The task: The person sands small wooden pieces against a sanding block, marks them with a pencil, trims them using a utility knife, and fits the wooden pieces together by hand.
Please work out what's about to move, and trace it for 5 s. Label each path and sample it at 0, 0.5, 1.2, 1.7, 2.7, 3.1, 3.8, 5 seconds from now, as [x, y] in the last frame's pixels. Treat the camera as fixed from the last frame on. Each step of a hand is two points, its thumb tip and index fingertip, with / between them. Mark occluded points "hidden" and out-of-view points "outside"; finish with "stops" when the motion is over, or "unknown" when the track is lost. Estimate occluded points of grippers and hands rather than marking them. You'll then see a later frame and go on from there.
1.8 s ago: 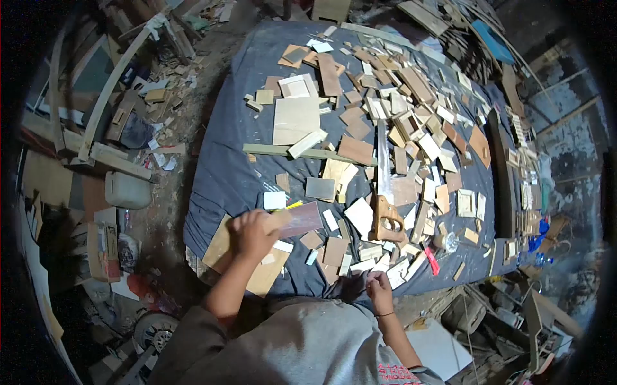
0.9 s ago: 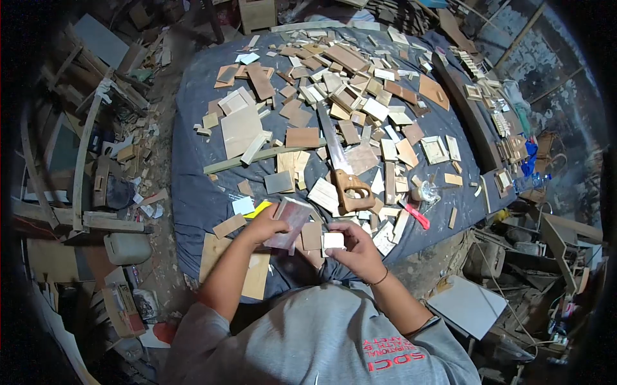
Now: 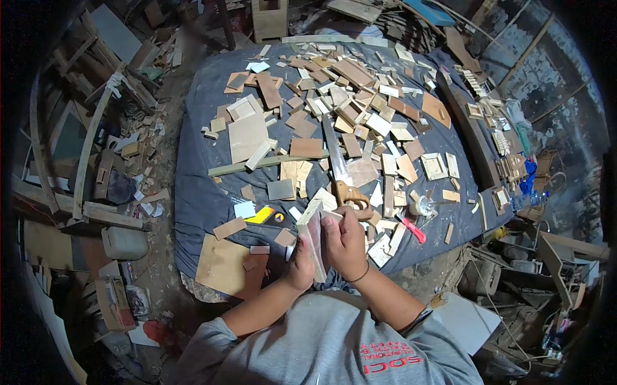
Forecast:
reddish sanding block: [312, 239] [300, 241] [298, 251] [290, 244] [264, 246] [283, 255] [294, 262] [291, 265]
small pale wooden square: [333, 216] [315, 218] [317, 236] [318, 249] [292, 276] [309, 253] hidden [312, 231]
left hand: [298, 233]/[321, 208] [278, 233]/[300, 213] [279, 244]/[301, 222] [264, 233]/[298, 222] [229, 241]/[267, 221] [263, 254]/[290, 228] [274, 263]/[296, 230] [268, 261]/[288, 231]
right hand: [329, 218]/[331, 219] [313, 224]/[322, 225] [305, 253]/[312, 253] [321, 241]/[319, 252] [291, 284]/[301, 283] [306, 260]/[309, 254] [299, 233]/[312, 240] [303, 238]/[310, 239]

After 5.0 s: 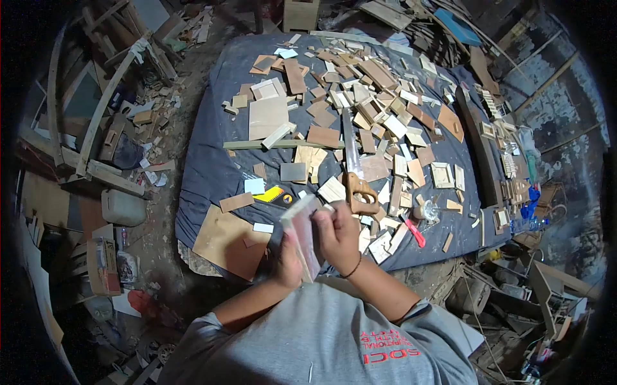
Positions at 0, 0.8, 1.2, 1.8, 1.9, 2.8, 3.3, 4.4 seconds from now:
reddish sanding block: [303, 237] [244, 227] [281, 250] [301, 249] [296, 245] stops
small pale wooden square: [327, 208] [311, 241] [327, 247] [343, 256] [345, 259] [385, 259] [432, 254] [465, 212]
brown rectangular wooden piece: [236, 201] [236, 201] [236, 201] [236, 201] [236, 201] [356, 259] [400, 255] [453, 223]
left hand: [282, 228]/[303, 205] [211, 216]/[248, 203] [262, 231]/[290, 233] [296, 250]/[290, 235] [271, 228]/[261, 213] [342, 254]/[357, 233] [397, 242]/[398, 229] [447, 213]/[445, 211]
right hand: [318, 212]/[324, 216] [311, 245]/[312, 247] [326, 251]/[325, 249] [345, 256]/[347, 259] [346, 261]/[349, 263] [386, 268]/[388, 255] [428, 259]/[429, 249] [466, 215]/[464, 209]

